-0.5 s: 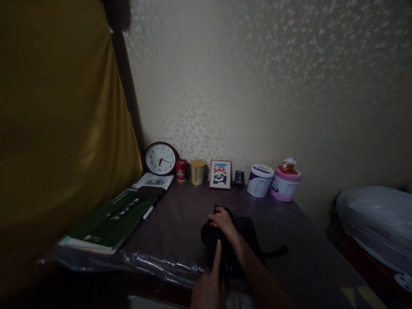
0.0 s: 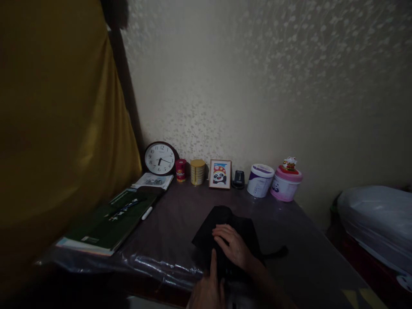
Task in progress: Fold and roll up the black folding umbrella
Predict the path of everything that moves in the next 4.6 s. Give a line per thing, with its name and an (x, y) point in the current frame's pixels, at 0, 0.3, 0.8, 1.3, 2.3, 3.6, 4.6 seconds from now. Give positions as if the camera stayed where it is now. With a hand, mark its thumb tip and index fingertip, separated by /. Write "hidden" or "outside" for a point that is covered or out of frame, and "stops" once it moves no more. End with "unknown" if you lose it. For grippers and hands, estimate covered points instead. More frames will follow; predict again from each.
left hand: (218, 280)/(212, 251) (218, 280)/(212, 250) (219, 280)/(211, 253) (220, 277)/(211, 251) (219, 278)/(210, 252) (218, 279)/(212, 250) (208, 254)/(210, 244)
right hand: (216, 236)/(211, 235) (218, 214)/(213, 213) (205, 248)/(199, 259) (257, 229)/(253, 230) (215, 212)/(217, 207) (217, 230)/(211, 227) (214, 250)/(204, 252)

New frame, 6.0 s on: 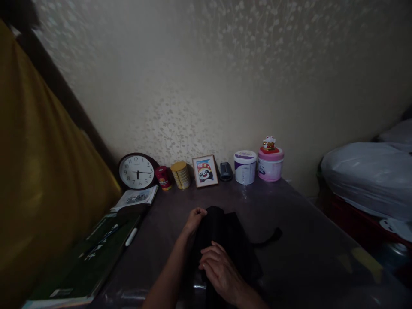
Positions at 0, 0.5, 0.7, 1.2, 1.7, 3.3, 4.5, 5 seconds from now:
left hand: (206, 209)/(206, 208) (207, 207)/(206, 206) (208, 205)/(206, 203) (218, 210)/(218, 205) (213, 209)/(212, 205) (218, 286)/(202, 254) (217, 284)/(207, 250) (215, 282)/(203, 249)

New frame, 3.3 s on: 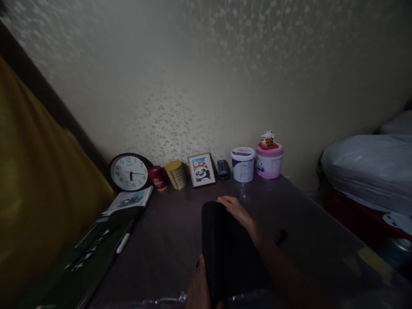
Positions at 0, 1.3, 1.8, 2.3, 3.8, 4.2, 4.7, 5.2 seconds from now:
black folding umbrella: (227, 247) (227, 249) (225, 251) (216, 251) (211, 251) (211, 253) (215, 251) (216, 253)
left hand: (216, 294)/(198, 261) (215, 293)/(204, 255) (212, 291)/(200, 255) (211, 290)/(199, 257) (207, 301)/(203, 255) (207, 297)/(199, 259) (209, 292)/(202, 266) (209, 292)/(197, 266)

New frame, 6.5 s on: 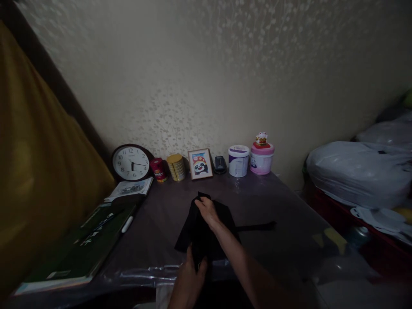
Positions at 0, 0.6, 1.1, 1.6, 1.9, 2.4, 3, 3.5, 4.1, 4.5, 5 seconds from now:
left hand: (203, 257)/(193, 242) (204, 260)/(192, 242) (204, 259)/(192, 242) (203, 265)/(185, 239) (205, 267)/(197, 232) (203, 265)/(194, 237) (204, 262)/(192, 238) (205, 262)/(192, 239) (203, 270)/(204, 259) (205, 262)/(196, 246) (205, 260)/(191, 245)
right hand: (196, 200)/(195, 200) (193, 202)/(193, 199) (193, 204)/(194, 200) (192, 205)/(194, 203) (190, 207)/(192, 206) (189, 207)/(190, 206) (195, 218)/(190, 216) (199, 198)/(197, 194) (183, 249)/(176, 261) (197, 238)/(190, 238) (230, 210)/(227, 209)

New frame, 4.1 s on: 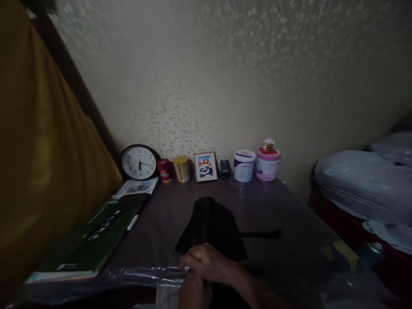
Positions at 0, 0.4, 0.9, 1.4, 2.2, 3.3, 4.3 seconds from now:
left hand: (206, 274)/(206, 263) (208, 266)/(199, 249) (208, 265)/(195, 248) (208, 264)/(196, 249) (205, 261)/(193, 248) (207, 261)/(196, 249) (208, 266)/(194, 252)
right hand: (187, 252)/(180, 263) (202, 241)/(194, 241) (235, 215)/(231, 214) (229, 211)/(229, 218) (222, 205)/(220, 210) (207, 203)/(208, 204) (195, 214)/(198, 210)

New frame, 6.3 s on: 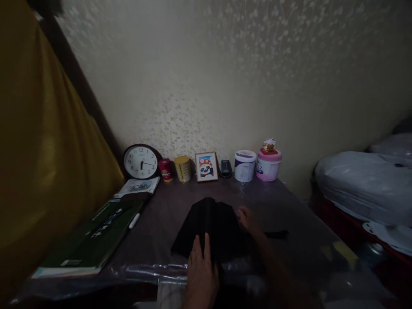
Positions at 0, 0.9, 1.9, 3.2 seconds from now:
left hand: (207, 261)/(206, 235) (207, 263)/(205, 235) (206, 265)/(205, 235) (208, 259)/(198, 241)

